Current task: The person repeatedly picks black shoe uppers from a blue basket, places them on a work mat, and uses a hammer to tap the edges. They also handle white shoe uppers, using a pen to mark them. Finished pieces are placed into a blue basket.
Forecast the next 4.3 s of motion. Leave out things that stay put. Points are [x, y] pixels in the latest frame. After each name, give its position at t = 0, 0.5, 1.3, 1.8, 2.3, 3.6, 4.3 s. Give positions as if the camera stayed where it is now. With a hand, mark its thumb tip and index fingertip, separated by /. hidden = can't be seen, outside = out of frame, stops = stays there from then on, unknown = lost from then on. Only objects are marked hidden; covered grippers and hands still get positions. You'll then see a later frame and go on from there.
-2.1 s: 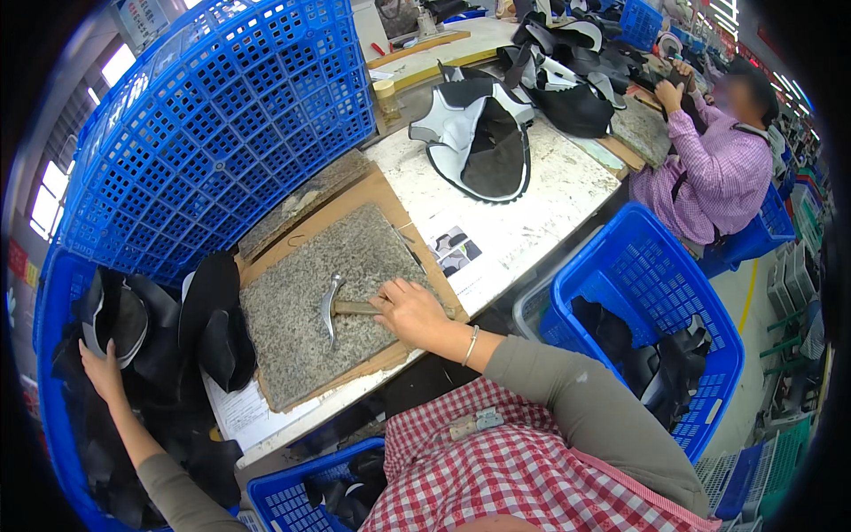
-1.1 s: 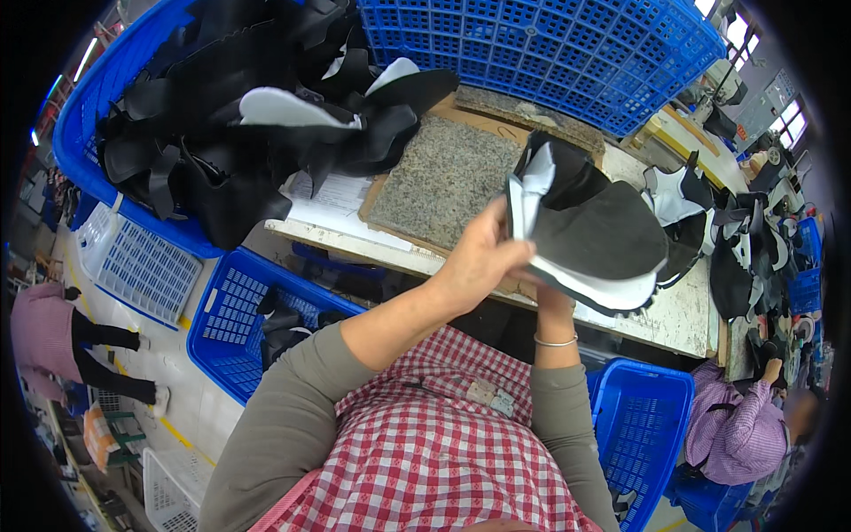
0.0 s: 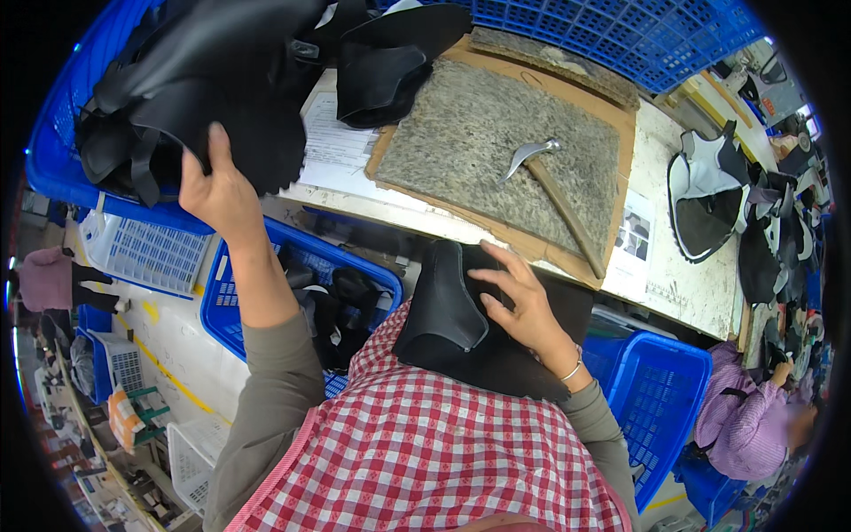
claw hammer with wooden handle: [551, 189] [551, 189] [551, 189] [551, 189] [551, 189] [576, 197] [602, 232]
black shoe upper with white lining: [468, 326] [478, 328] [649, 211] [558, 169] [541, 130] [519, 164] [561, 148]
black shoe upper with white lining: [219, 80] [458, 58] [473, 69] stops
left hand: [223, 127]/[217, 115] [441, 102]/[466, 79] [594, 269]/[639, 213] [514, 131]/[535, 83] [491, 163]/[504, 101] [512, 177]/[507, 129] [580, 127]/[625, 102]
right hand: [486, 298]/[476, 265] [528, 319]/[518, 313] [627, 249]/[623, 245] [537, 197]/[534, 187] [534, 200]/[537, 190] [576, 218]/[591, 214] [598, 263]/[610, 269]

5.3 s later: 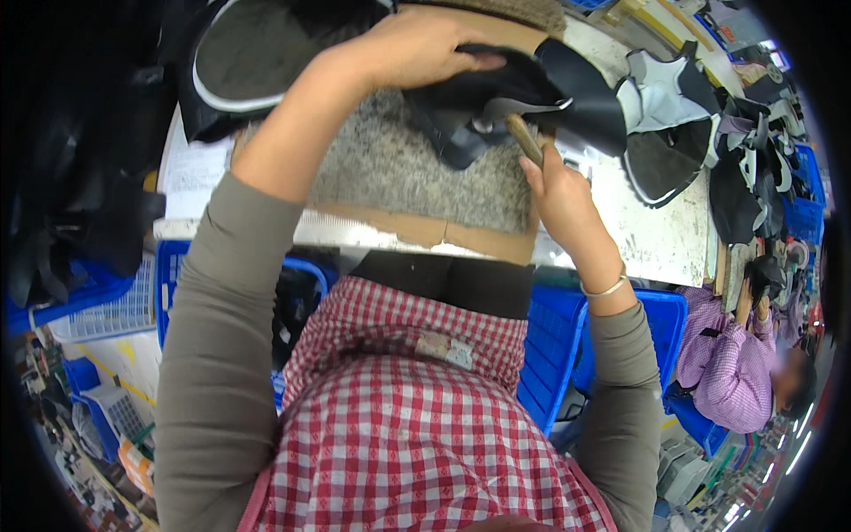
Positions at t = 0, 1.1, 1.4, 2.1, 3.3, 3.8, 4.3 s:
claw hammer with wooden handle: [527, 140] [501, 157] [560, 193] [560, 193] [560, 193] [560, 193] [603, 212]
black shoe upper with white lining: [505, 100] [254, 361] hidden hidden hidden hidden hidden
black shoe upper with white lining: [273, 51] [273, 51] [309, 32] [309, 1] [453, 134] [410, 96] [388, 145]
left hand: [482, 67]/[487, 51] [201, 302]/[183, 269] [287, 115]/[309, 75] [280, 14]/[280, 2] [353, 72]/outside [301, 137]/[344, 62] [329, 137]/[349, 70]
right hand: [528, 163]/[551, 153] [487, 153]/[496, 134] [470, 165]/[485, 130] [462, 166]/[481, 128] [424, 150]/[397, 157] [430, 154]/[436, 139] [572, 201]/[573, 184]

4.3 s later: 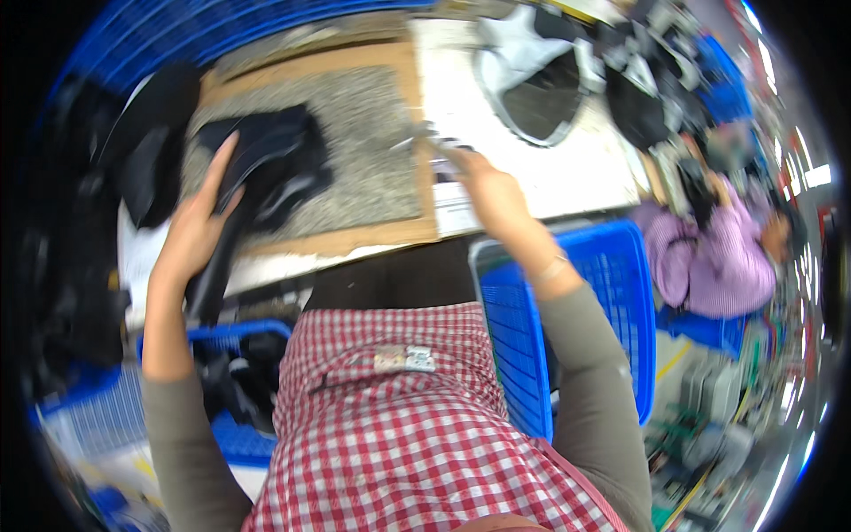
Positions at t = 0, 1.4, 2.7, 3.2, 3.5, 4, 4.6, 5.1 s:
claw hammer with wooden handle: [448, 153] [262, 225] [333, 133] [348, 151] [370, 270] [318, 300] [283, 172] [275, 127]
black shoe upper with white lining: [259, 173] [262, 185] [346, 116] [352, 113] [212, 276] [228, 395] hidden hidden
black shoe upper with white lining: [152, 140] [152, 140] [152, 140] [152, 140] [152, 140] [147, 166] [304, 128] [306, 122]
left hand: [237, 193]/[236, 135] [251, 192]/[234, 152] [326, 92]/[320, 80] [322, 104]/[332, 81] [188, 357]/[179, 306] [160, 194]/[138, 161] [294, 125]/[301, 96] [294, 91]/[298, 72]
right hand: [458, 170]/[455, 156] [330, 216]/[352, 203] [397, 154]/[423, 155] [401, 161]/[422, 160] [422, 258]/[439, 258] [378, 302]/[399, 292] [366, 167]/[393, 164] [342, 154]/[369, 148]

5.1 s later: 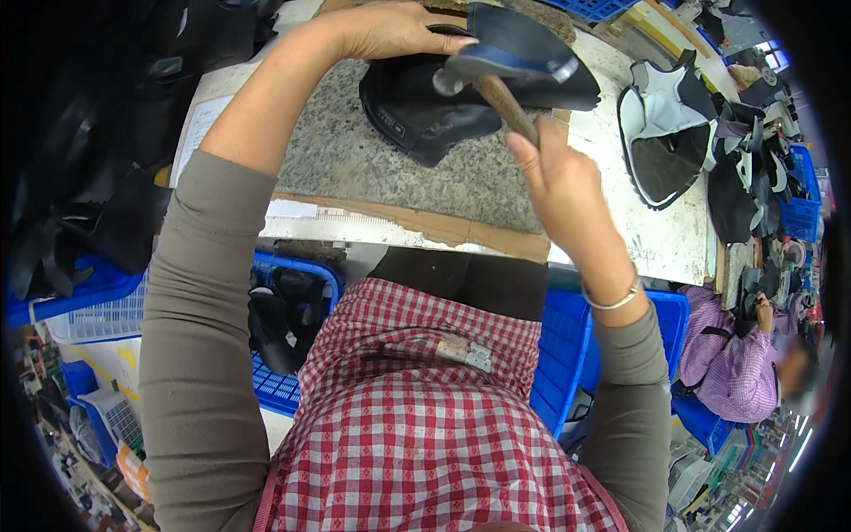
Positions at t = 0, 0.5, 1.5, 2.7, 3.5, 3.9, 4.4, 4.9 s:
claw hammer with wooden handle: [508, 106] [463, 129] [528, 318] [578, 196] [585, 139] [521, 172] [608, 209] [619, 189]
black shoe upper with white lining: [465, 90] [475, 81] [390, 41] [489, 82] [463, 125] [467, 115] [216, 313] outside
left hand: [466, 53]/[465, 32] [444, 57]/[429, 48] [287, 25]/outside [463, 70]/[527, 56] [460, 131]/[437, 74] [439, 136]/[434, 76] [235, 347]/[204, 328] unknown
right hand: [498, 144]/[522, 149] [470, 165]/[494, 161] [509, 336]/[508, 325] [561, 225]/[571, 231] [566, 168]/[580, 182] [528, 189]/[542, 184] [604, 222]/[611, 214] [607, 207]/[623, 190]

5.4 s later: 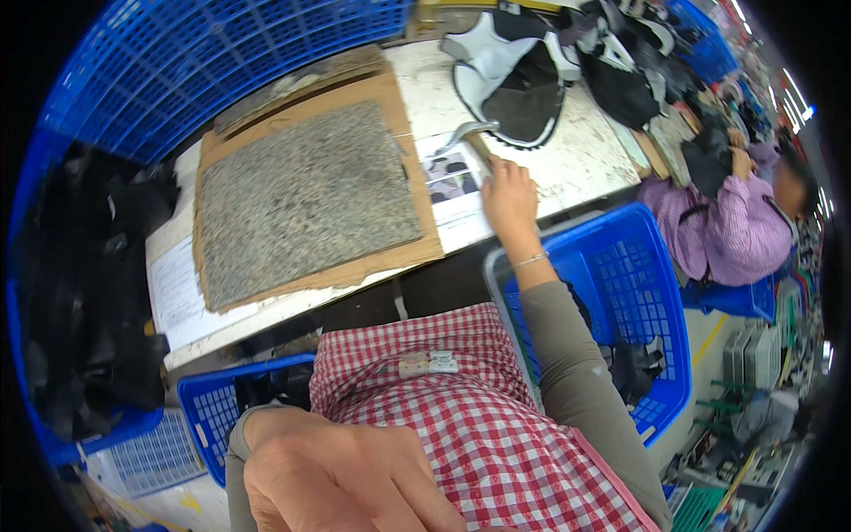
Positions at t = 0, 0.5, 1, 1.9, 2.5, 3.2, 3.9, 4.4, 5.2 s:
claw hammer with wooden handle: [483, 152] [483, 152] [483, 152] [483, 152] [483, 152] [483, 152] [465, 119] [409, 180] [333, 196]
black shoe upper with white lining: hidden hidden hidden hidden [55, 257] [140, 191] [278, 173] [330, 179] [331, 172]
left hand: outside outside [453, 258]/[457, 238] [347, 242]/[341, 216] unknown
right hand: [489, 180]/[496, 157] [482, 175]/[481, 147] [462, 153]/[462, 131] [322, 232]/[312, 200] [346, 208]/[333, 195] [344, 213]/[339, 186] [488, 142]/[482, 121] [446, 204]/[462, 200] [372, 211]/[391, 198]

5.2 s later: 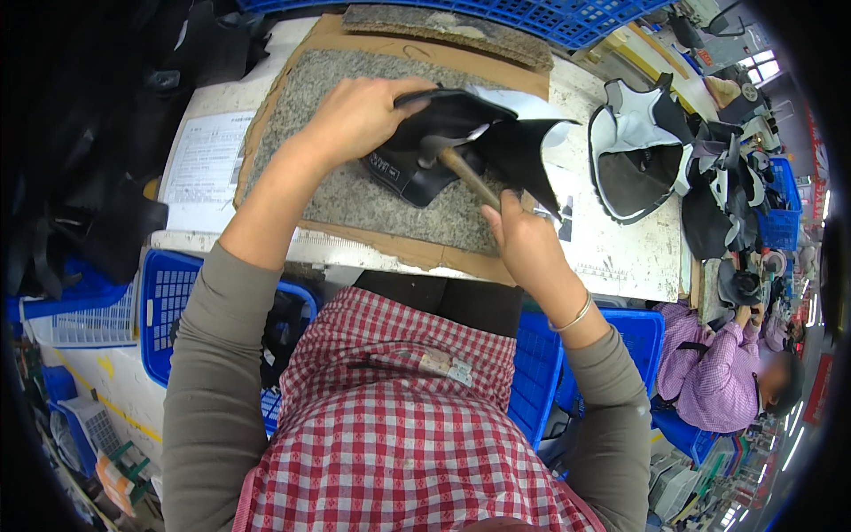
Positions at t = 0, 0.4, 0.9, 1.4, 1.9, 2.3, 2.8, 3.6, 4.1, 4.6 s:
claw hammer with wooden handle: [468, 176] [491, 163] [508, 181] [502, 178] [465, 208] [472, 203] [452, 173] [544, 216] [586, 186] [588, 191]
black shoe upper with white lining: [465, 144] [459, 143] [453, 129] [337, 101] [388, 148] [390, 150] [373, 154] [217, 369] stops
left hand: [417, 104]/[431, 82] [412, 105]/[427, 86] [405, 150]/[371, 117] [491, 92]/[474, 70] [389, 100]/[423, 70] [359, 172]/[410, 123] [372, 144]/[378, 94] [236, 382]/[213, 365] unknown
right hand: [488, 211]/[510, 210] [509, 194]/[528, 191] [509, 214]/[519, 203] [518, 235]/[527, 221] [477, 247]/[496, 236] [483, 237]/[501, 235] [473, 212]/[495, 208] [547, 256]/[552, 256] [588, 214]/[600, 199] [587, 223]/[597, 208]

